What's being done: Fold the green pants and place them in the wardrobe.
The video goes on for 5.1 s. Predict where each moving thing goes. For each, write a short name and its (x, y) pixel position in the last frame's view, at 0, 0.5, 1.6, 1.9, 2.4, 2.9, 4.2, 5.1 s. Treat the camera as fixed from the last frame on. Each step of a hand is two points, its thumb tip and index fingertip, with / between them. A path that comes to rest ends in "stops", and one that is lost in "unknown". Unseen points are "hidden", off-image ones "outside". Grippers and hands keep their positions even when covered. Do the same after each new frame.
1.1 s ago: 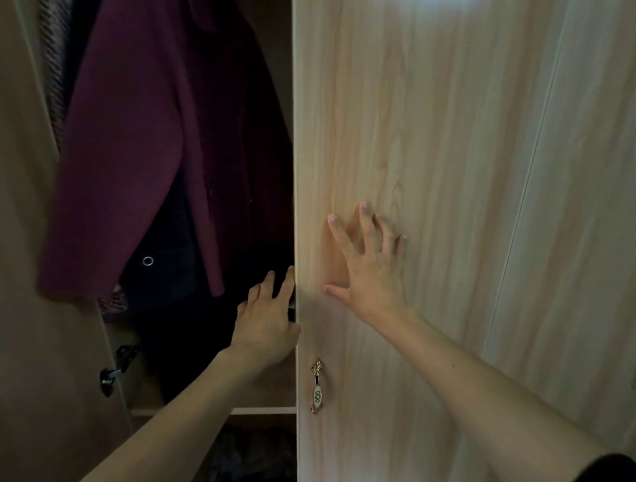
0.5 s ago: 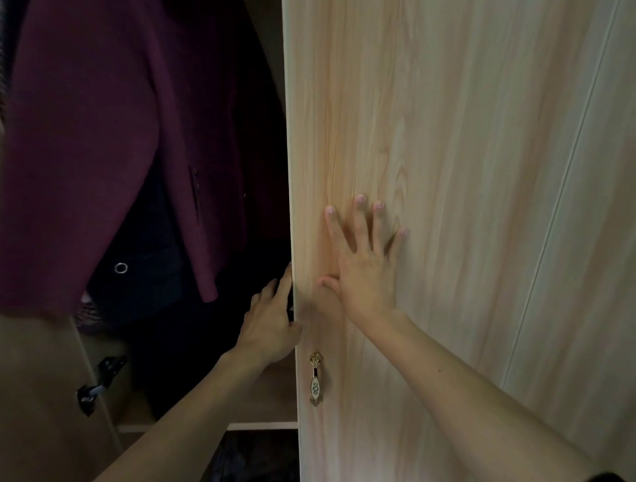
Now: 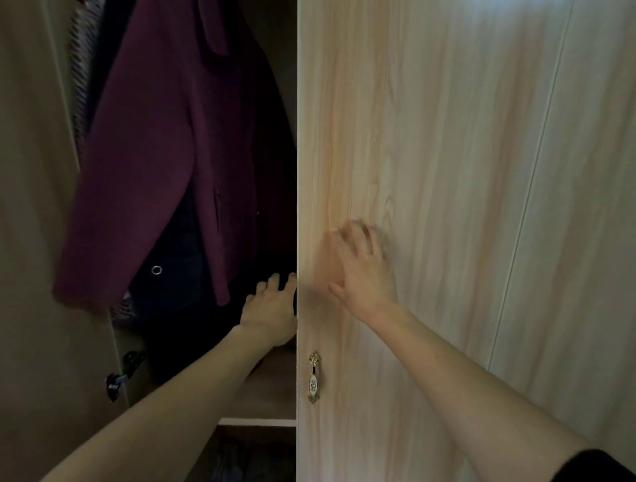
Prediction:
light wood wardrobe door: (35, 258) (35, 258) (35, 258) outside outside (24, 274) (159, 247) (180, 232)
left hand: (297, 315)/(292, 271) (242, 315)/(234, 266) outside outside outside outside (232, 294)/(205, 239) (284, 289)/(271, 230)
right hand: (329, 284)/(337, 230) (268, 295)/(281, 248) outside outside outside outside (224, 356)/(247, 293) (271, 316)/(328, 239)

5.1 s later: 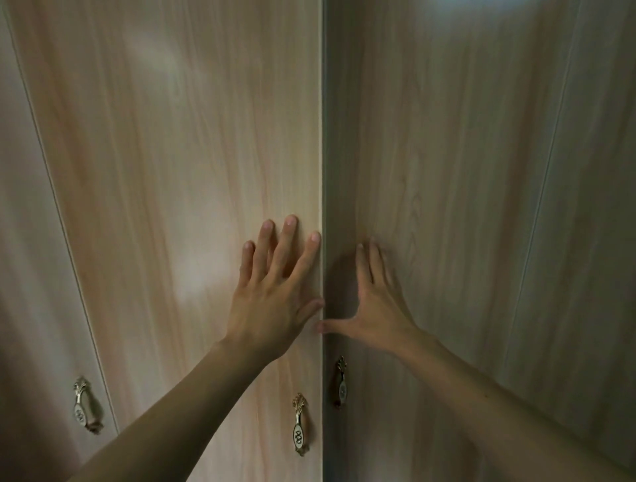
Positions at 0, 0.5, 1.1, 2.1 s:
left hand: (325, 298)/(308, 236) (320, 273)/(311, 229) (320, 267)/(309, 228) (302, 313)/(291, 269)
right hand: (313, 327)/(362, 241) (316, 302)/(364, 236) (327, 274)/(365, 236) (341, 296)/(360, 253)

